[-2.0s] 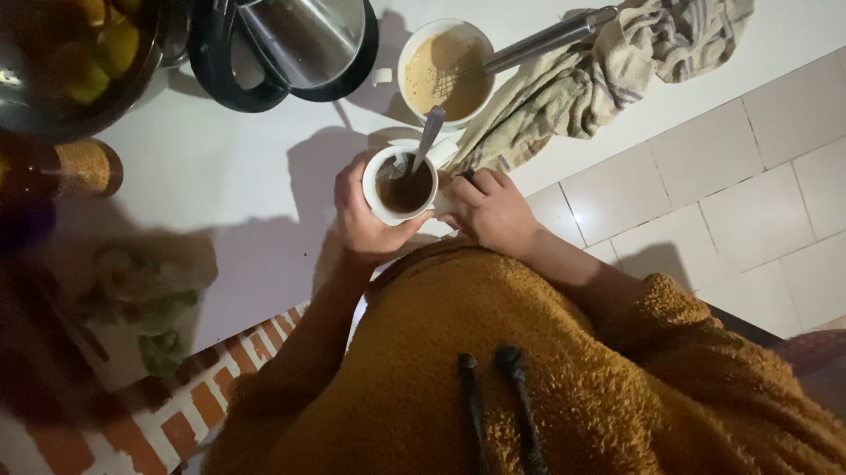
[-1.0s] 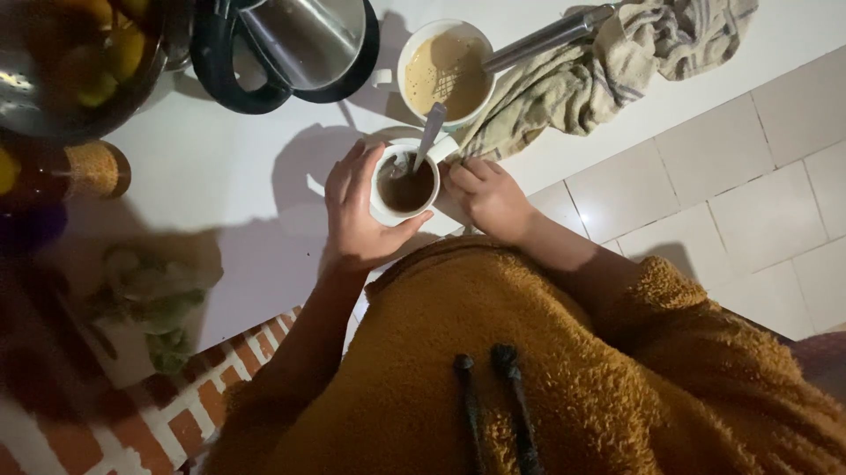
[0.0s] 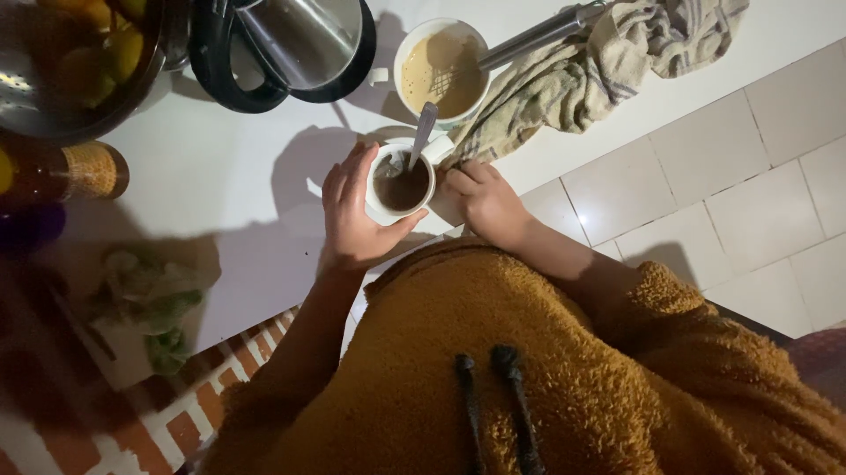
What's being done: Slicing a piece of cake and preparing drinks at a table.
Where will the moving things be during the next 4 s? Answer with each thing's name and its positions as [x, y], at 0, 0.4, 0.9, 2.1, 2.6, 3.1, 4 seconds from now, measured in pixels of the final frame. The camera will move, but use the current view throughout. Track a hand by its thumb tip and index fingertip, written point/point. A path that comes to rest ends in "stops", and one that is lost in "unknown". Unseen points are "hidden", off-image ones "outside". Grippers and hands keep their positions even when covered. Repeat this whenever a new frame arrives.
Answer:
small white cup with spoon: [400, 181] [399, 182] [378, 189] [359, 194] [360, 194] [363, 196] [369, 197]
large white mug: [442, 73] [442, 73] [439, 74] [444, 74] [431, 78] [426, 77] [494, 109]
metal whisk: [513, 47] [513, 47] [510, 49] [473, 9] [453, 15] [445, 13] [535, 55]
striped dish towel: [601, 67] [615, 54] [607, 61] stops
left hand: [419, 211]/[374, 148] [426, 220]/[361, 141] [403, 217]/[347, 155] [388, 223]/[332, 155] [389, 227]/[332, 155] [392, 231]/[336, 158] [393, 227]/[346, 160]
right hand: [462, 205]/[447, 185] [495, 129]/[493, 115] [445, 148]/[479, 25] [455, 66]/[480, 6] [429, 152]/[473, 30] [419, 134]/[453, 32] [464, 154]/[532, 88]

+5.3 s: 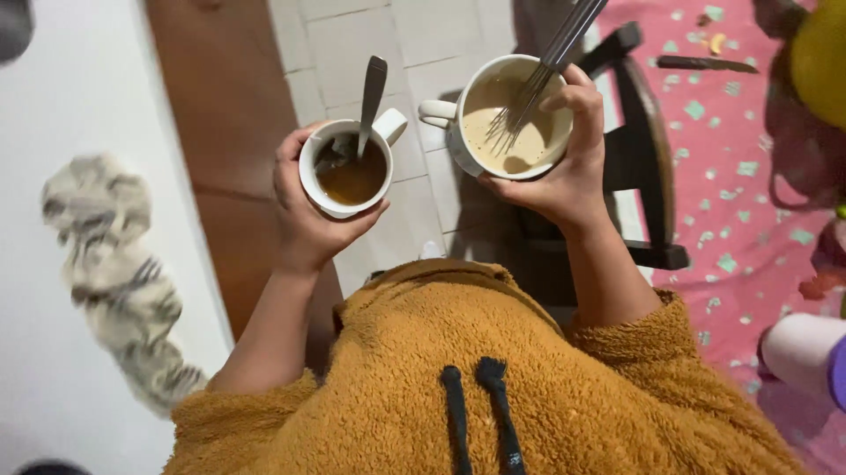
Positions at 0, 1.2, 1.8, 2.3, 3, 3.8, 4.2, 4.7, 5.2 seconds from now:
small white cup with spoon: [346, 169] outside [801, 118] [779, 118] [791, 115] stops
large white mug: [513, 120] outside [775, 211] [764, 201] [800, 192] stops
metal whisk: [550, 66] outside [810, 244] [794, 228] [838, 217] stops
green pitcher with milk bag: hidden hidden outside outside outside outside outside [802, 62] [677, 31]
left hand: [389, 203]/[316, 131] [791, 117]/outside [735, 147]/[782, 116] [718, 149]/[768, 106] [718, 95]/[769, 63] [717, 140]/[744, 130] [754, 145]/[787, 140] [686, 98]/[726, 82] [610, 60]/[629, 48]
right hand: [484, 171]/[550, 102] [779, 227]/outside [711, 209]/[776, 227] [702, 201]/[767, 218] [828, 276]/outside outside outside outside [741, 53]/[750, 53]

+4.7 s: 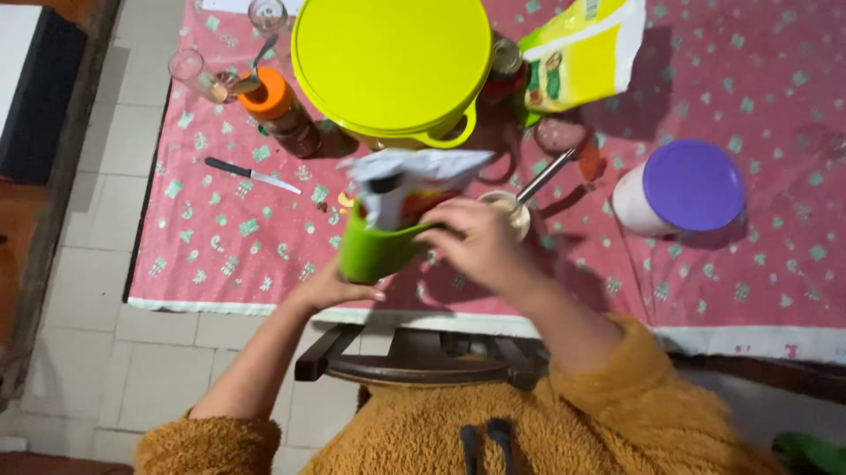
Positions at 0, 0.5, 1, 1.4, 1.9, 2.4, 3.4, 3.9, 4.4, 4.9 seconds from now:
green pitcher with milk bag: [383, 239] [323, 272] [326, 268] [322, 266] [326, 261] [325, 252] [345, 216] stops
left hand: [382, 299]/[381, 244] [328, 309]/[324, 277] [330, 304]/[322, 276] [324, 301]/[315, 277] [324, 300]/[310, 274] [330, 289]/[289, 261] [347, 250]/[296, 219] [348, 246]/[298, 216] stops
right hand: [423, 236]/[427, 222] [358, 270]/[362, 256] [364, 265]/[369, 254] [364, 259]/[370, 253] [382, 228]/[380, 170] [380, 239]/[379, 186] [394, 228]/[371, 170] [397, 223]/[376, 173] stops

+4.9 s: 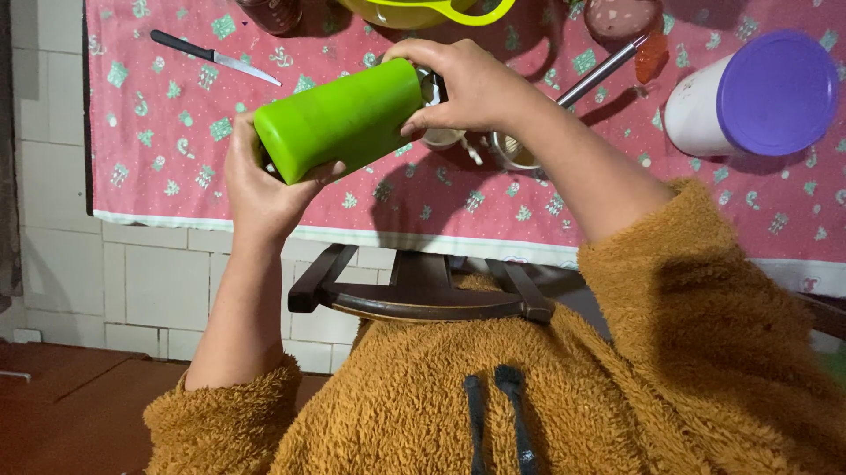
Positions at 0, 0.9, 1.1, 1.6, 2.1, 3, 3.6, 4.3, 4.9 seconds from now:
green pitcher with milk bag: [341, 120] [318, 138] [313, 150] [298, 177] [336, 166] [441, 137] [504, 106] [533, 90] [534, 87]
left hand: [342, 165]/[283, 118] [321, 185]/[276, 142] [316, 197]/[279, 150] [314, 217]/[289, 168] [347, 209]/[311, 148] [429, 181]/[386, 115] [482, 158]/[440, 28] [505, 134]/[497, 32] [505, 131]/[495, 32]
right hand: [408, 134]/[384, 64] [376, 142]/[348, 75] [366, 160]/[339, 93] [342, 180]/[326, 135] [388, 180]/[373, 116] [485, 170]/[468, 92] [530, 144]/[534, 71] [559, 130]/[566, 70] [555, 126]/[562, 67]

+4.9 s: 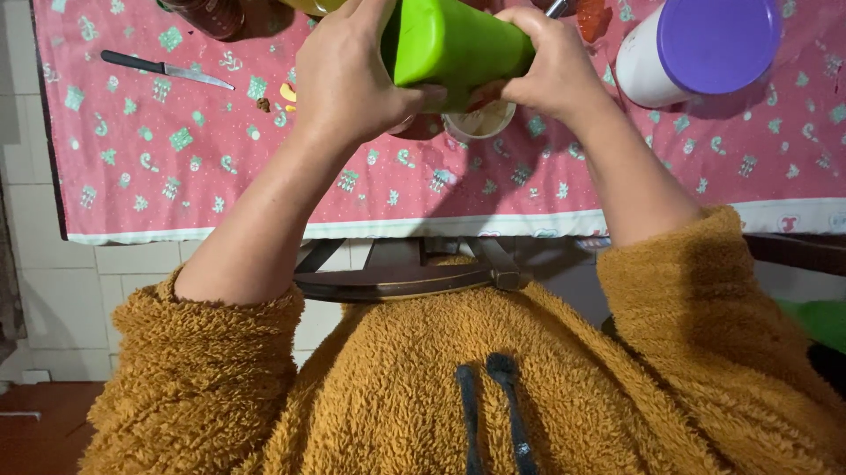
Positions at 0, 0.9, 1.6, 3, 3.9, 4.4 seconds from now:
green pitcher with milk bag: [461, 47] [462, 41] [463, 39] [354, 158] [313, 168] [285, 164]
left hand: [436, 94]/outside [432, 85]/outside [436, 82]/outside [346, 195]/[321, 141] [323, 203]/[288, 140] [301, 213]/[280, 146]
right hand: [495, 88]/[491, 27] [475, 85]/[492, 25] [474, 86]/[491, 25] [398, 171]/[386, 125] [347, 145]/[359, 112] [356, 166]/[363, 114]

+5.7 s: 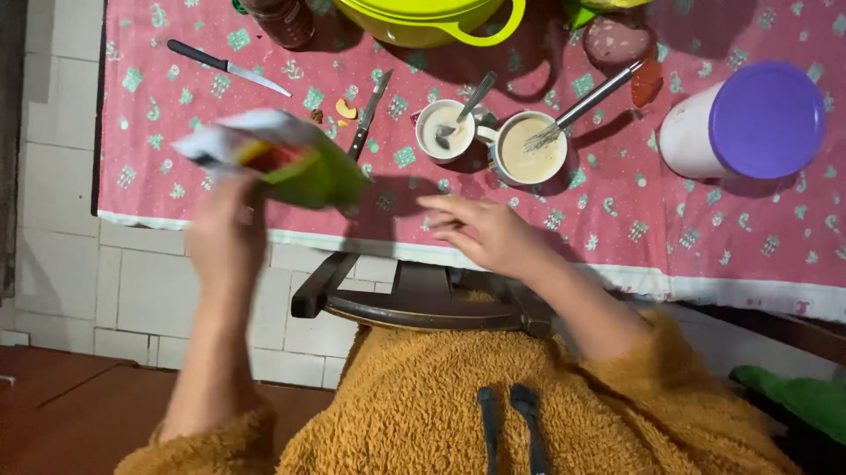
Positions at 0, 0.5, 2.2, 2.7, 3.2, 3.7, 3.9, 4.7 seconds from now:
metal whisk: [584, 104] [584, 104] [576, 150] [586, 149] [575, 148] [564, 167] [587, 154] [548, 149]
green pitcher with milk bag: [301, 172] [143, 42] [166, 9] [181, 15] [194, 22] [189, 31] [189, 31] hidden
left hand: [261, 190]/[260, 179] [107, 68]/[102, 42] outside unknown
right hand: [440, 238]/[425, 201] [601, 143]/[605, 138] [574, 147]/[578, 138] [580, 154]/[588, 142] [573, 157]/[576, 142] [567, 169]/[570, 153] [587, 158]/[591, 144] [548, 154]/[550, 140]

